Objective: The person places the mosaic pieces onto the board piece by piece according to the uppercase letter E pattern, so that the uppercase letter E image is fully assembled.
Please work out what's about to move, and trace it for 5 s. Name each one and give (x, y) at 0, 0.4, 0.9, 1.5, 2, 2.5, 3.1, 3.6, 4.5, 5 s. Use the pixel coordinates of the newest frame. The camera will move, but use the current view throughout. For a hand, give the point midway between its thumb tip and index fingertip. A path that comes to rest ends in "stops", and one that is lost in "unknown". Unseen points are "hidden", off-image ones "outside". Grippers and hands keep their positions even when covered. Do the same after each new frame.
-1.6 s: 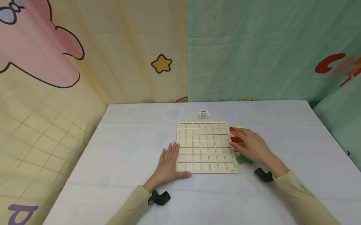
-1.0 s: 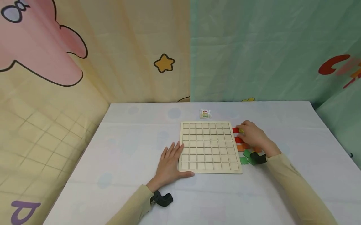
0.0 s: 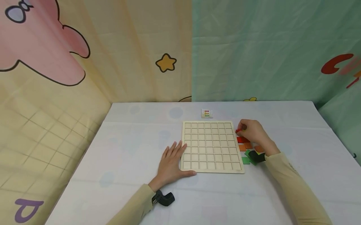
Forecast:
red square tile: (239, 131) (218, 130) (202, 130) stops
right hand: (238, 131) (217, 132) (201, 130) (201, 130) (203, 134) (227, 141) (247, 141) (247, 140) (247, 141) (242, 137)

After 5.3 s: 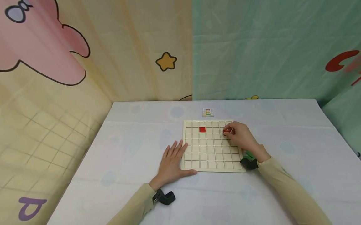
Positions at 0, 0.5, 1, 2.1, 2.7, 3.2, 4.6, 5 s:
red square tile: (226, 131) (212, 130) (209, 129) stops
red square tile: (242, 138) (242, 138) (242, 138) hidden (241, 138) (243, 138) (217, 131) (216, 129)
right hand: (225, 133) (212, 129) (209, 128) (225, 134) (241, 140) (243, 140) (218, 130) (217, 128)

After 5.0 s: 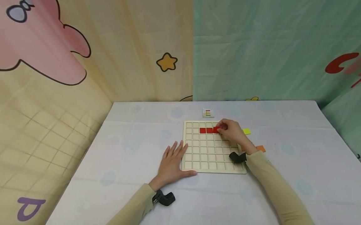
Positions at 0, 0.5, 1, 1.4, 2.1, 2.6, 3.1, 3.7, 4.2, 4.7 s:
yellow square tile: (246, 131) (246, 131) (246, 131) (246, 131) (246, 132) (247, 134) (248, 135) (211, 136) (203, 136) (203, 136)
right hand: (217, 129) (218, 129) (218, 129) (222, 129) (247, 133) (248, 136) (247, 137) (212, 136) (204, 136) (204, 137)

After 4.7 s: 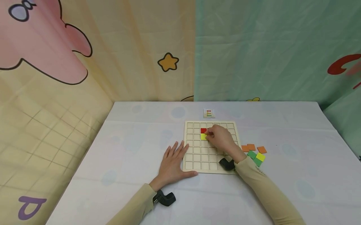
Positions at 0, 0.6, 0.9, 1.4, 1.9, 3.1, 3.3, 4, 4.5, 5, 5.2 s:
orange square tile: (245, 148) (245, 147) (245, 147) (245, 147) (246, 146) (215, 142) (207, 141) (204, 143) stops
right hand: (205, 138) (215, 143) (234, 145) (244, 148) (245, 147) (215, 143) (207, 142) (204, 143) (205, 144) (232, 141) (247, 143)

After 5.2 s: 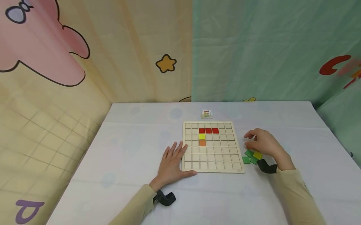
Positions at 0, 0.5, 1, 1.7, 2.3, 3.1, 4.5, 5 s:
orange square tile: (249, 146) (249, 145) (249, 145) (225, 143) (210, 141) stops
orange square tile: (259, 148) (259, 148) (259, 148) (259, 148) (259, 148) (259, 148) (253, 145) (251, 145)
right hand: (244, 142) (246, 146) (246, 146) (224, 144) (209, 141) (218, 143) (252, 147) (249, 146)

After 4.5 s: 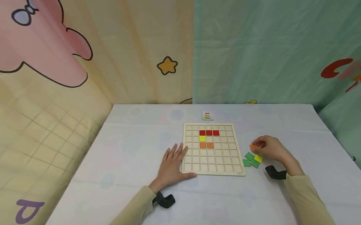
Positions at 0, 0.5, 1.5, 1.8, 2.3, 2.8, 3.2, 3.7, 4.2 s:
orange square tile: (254, 148) (252, 148) (218, 145) stops
yellow square tile: (258, 158) (258, 158) (258, 158) (258, 158) (258, 158) (259, 157) (261, 155) (233, 147) (203, 151)
right hand: (253, 149) (250, 149) (217, 145) (220, 149) (255, 156) (259, 159) (262, 158) (234, 149) (204, 151)

